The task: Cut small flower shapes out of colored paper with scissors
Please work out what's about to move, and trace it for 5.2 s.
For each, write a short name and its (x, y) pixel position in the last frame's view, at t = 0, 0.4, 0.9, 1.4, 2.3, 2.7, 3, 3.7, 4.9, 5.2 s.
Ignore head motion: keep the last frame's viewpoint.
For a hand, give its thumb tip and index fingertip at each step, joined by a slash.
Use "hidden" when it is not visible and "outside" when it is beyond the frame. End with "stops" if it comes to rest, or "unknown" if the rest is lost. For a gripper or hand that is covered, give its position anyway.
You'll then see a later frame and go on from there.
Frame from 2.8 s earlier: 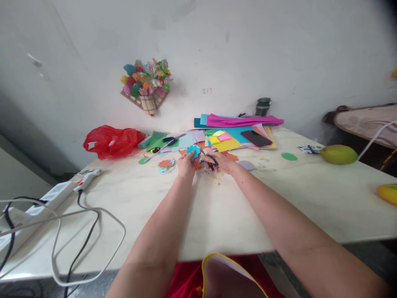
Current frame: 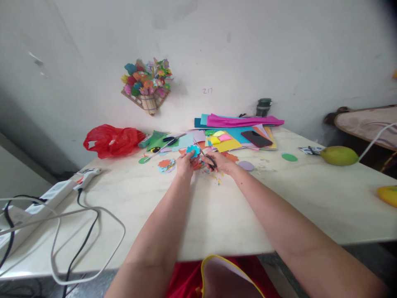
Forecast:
right hand: (196, 160)/(205, 162) (199, 161)/(207, 162) (200, 162)/(209, 163) (200, 162)/(209, 164) (204, 161)/(211, 164) (202, 162)/(211, 164) (201, 162)/(210, 165) (202, 163)/(212, 165) (205, 165)/(212, 166) (206, 163)/(213, 165)

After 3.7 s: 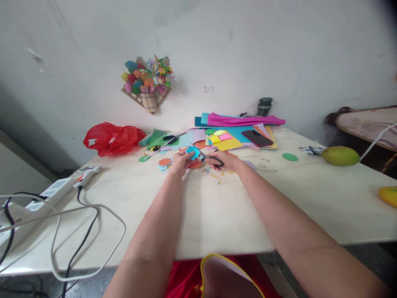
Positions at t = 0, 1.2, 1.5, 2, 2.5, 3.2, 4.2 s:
left hand: (197, 151)/(192, 153) (199, 154)/(193, 151) (199, 153)/(191, 147) (200, 153)/(187, 143) (200, 154)/(188, 144) (200, 154)/(190, 143) (201, 152)/(195, 150)

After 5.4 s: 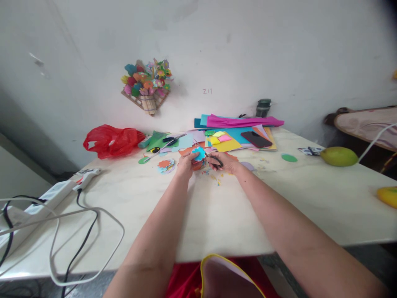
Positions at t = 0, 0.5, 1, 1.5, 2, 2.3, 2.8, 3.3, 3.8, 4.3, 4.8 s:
left hand: (201, 152)/(196, 154) (202, 150)/(195, 156) (203, 149)/(196, 156) (201, 149)/(196, 156) (200, 149)/(195, 155) (200, 150)/(194, 156) (200, 151)/(192, 156) (198, 153)/(191, 157) (197, 155)/(190, 159) (197, 157)/(189, 161) (204, 161)/(196, 163)

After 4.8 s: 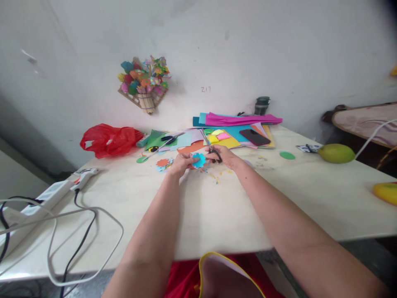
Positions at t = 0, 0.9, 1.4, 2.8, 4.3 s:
black-handled scissors: (210, 148) (208, 150) (209, 148) (205, 157) (204, 155)
blue paper flower: (198, 160) (201, 163) (199, 158) (186, 150) (192, 150)
left hand: (202, 159)/(194, 162) (206, 162)/(198, 164) (204, 157)/(198, 159) (189, 146)/(183, 150) (195, 146)/(189, 150)
right hand: (203, 157)/(206, 152) (203, 159)/(204, 152) (200, 154)/(205, 149) (198, 157)/(203, 163) (194, 154)/(202, 162)

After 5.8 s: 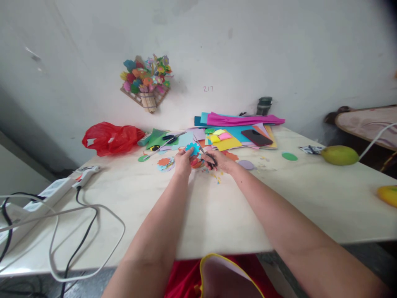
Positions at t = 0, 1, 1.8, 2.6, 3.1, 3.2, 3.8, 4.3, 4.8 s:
left hand: (196, 145)/(191, 149) (195, 147)/(190, 150) (194, 151)/(188, 153) (196, 153)/(192, 154) stops
right hand: (197, 158)/(204, 160) (198, 162)/(207, 162) (202, 163)/(208, 165) (203, 165)/(210, 166) stops

